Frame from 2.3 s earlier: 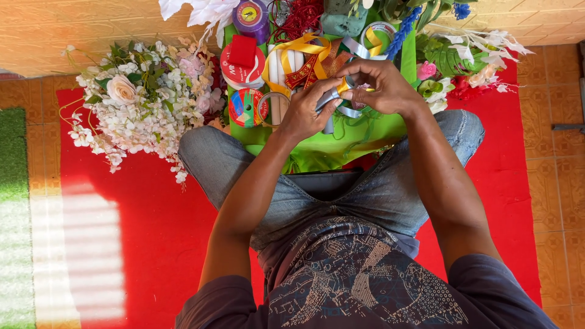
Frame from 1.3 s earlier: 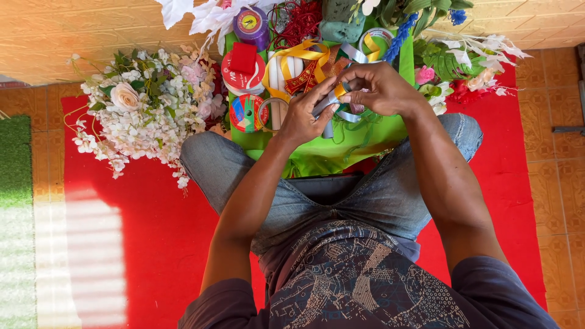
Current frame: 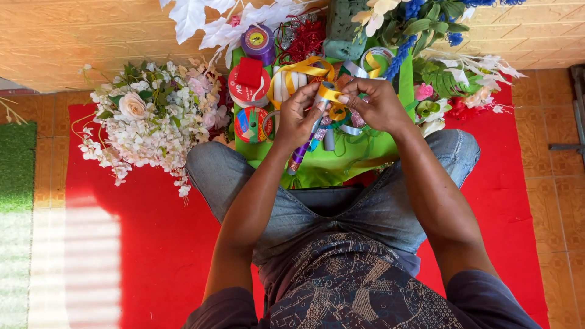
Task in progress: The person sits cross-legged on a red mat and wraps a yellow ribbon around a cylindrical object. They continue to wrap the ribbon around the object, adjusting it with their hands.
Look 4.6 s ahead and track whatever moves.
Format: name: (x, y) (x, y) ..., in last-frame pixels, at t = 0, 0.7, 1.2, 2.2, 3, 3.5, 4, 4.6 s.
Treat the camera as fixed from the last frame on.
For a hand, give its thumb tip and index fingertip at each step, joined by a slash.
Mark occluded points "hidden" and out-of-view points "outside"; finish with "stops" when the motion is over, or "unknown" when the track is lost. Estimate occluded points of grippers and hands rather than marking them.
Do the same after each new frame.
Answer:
ribbon-wrapped tube: (310, 129) (311, 137) (307, 140) (308, 146) (309, 139) (312, 139) (313, 138) (316, 136)
yellow satin ribbon: (335, 95) (332, 99) (329, 103) (327, 109) (326, 100) (327, 103) (328, 98) (327, 97)
left hand: (324, 108)/(321, 86) (311, 108)/(325, 95) (305, 113)/(320, 97) (311, 113)/(329, 106) (314, 101)/(316, 101) (314, 102)/(322, 103) (316, 102)/(322, 92) (319, 101)/(324, 95)
right hand: (339, 101)/(340, 97) (335, 97)/(338, 94) (334, 100)/(335, 93) (332, 103)/(328, 99) (331, 100)/(329, 89) (331, 100)/(330, 97) stops

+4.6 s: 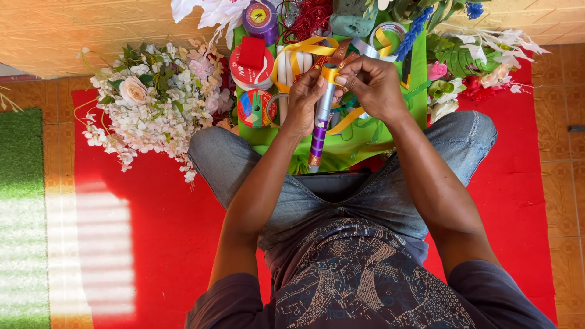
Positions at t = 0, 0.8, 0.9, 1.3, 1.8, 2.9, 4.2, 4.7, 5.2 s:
right hand: (336, 79)/(338, 78) (338, 80)/(341, 81) (339, 79)/(341, 81) (339, 80)/(342, 83) (337, 80)/(340, 82) (336, 78)/(342, 81) (348, 80)/(350, 85) stops

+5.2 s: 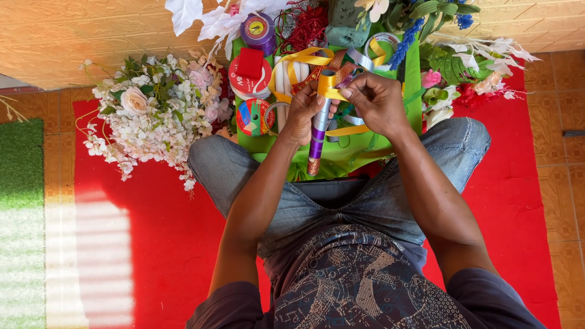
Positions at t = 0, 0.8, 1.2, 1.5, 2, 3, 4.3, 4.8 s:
left hand: (323, 96)/(326, 88) (320, 93)/(329, 91) (319, 93)/(328, 89) (318, 92)/(327, 90) (323, 92)/(330, 87) (317, 87)/(327, 86) (322, 87)/(328, 83) (315, 87)/(319, 85)
right hand: (344, 89)/(347, 96) (338, 84)/(342, 90) (339, 84)/(342, 90) (339, 85)/(342, 90) (338, 85)/(341, 89) (332, 88)/(336, 91) (335, 86)/(338, 88) (358, 95)/(360, 88)

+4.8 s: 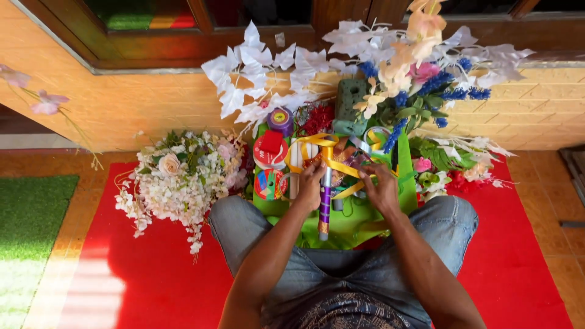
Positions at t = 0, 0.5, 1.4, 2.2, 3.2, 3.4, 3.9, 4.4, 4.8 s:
ribbon-wrapped tube: (325, 194) (328, 198) (327, 196) (327, 197) (324, 191) (323, 185) (327, 184) (329, 182) (333, 180)
yellow satin ribbon: (341, 167) (343, 172) (342, 171) (342, 171) (339, 168) (337, 163) (330, 161) (326, 160) (332, 158)
right hand: (360, 173)/(362, 167) (356, 178)/(357, 174) (357, 177)/(358, 174) (357, 176)/(357, 172) (369, 175)/(370, 184) (360, 176)/(368, 191) (332, 193)/(334, 178) (330, 197)/(331, 179) (332, 194)/(336, 174)

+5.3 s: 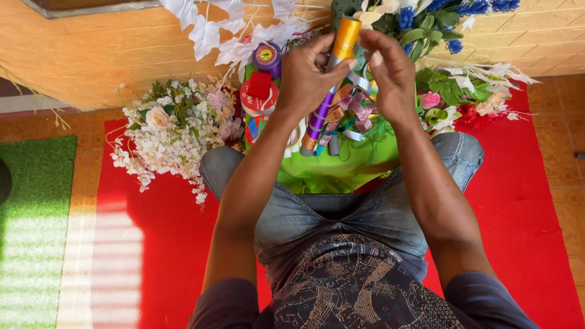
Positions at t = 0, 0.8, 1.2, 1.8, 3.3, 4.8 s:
ribbon-wrapped tube: (329, 88) (326, 96) (329, 102) (334, 97) (332, 103) (323, 104)
yellow satin ribbon: (344, 49) (338, 64) (335, 67) (339, 66) (335, 72) (311, 79)
left hand: (352, 65)/(344, 36) (338, 74)/(332, 60) (335, 78)/(336, 67) (330, 72)/(337, 67) (333, 78)/(335, 69) (314, 83)/(318, 80)
right hand: (372, 58)/(362, 38) (344, 71)/(350, 75) (337, 73)/(343, 76) (341, 69)/(347, 72) (337, 76)/(342, 79) (320, 131)/(329, 113)

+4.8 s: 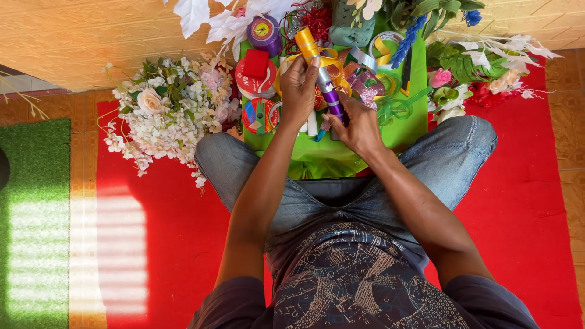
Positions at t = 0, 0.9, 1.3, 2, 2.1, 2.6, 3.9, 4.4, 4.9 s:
ribbon-wrapped tube: (326, 86) (332, 97) (336, 94) (351, 85) (353, 80) (343, 71) (341, 76) (340, 80) (339, 81)
yellow satin ribbon: (314, 58) (322, 64) (324, 64) (331, 61) (332, 62) (332, 55) (328, 61) stops
left hand: (316, 62)/(321, 58) (320, 72)/(326, 60) (324, 73)/(328, 61) (330, 76)/(329, 71) (331, 77)/(330, 73) (337, 75)/(333, 70) (333, 67)/(331, 63) (328, 64)/(330, 63) (329, 66)/(331, 70)
right hand: (322, 116)/(333, 95) (324, 115)/(335, 70) (330, 111)/(338, 69) (340, 104)/(350, 53) (343, 102)/(354, 53) (345, 87)/(350, 49) (347, 92)/(344, 56) (338, 100)/(342, 54) (340, 97)/(338, 60)

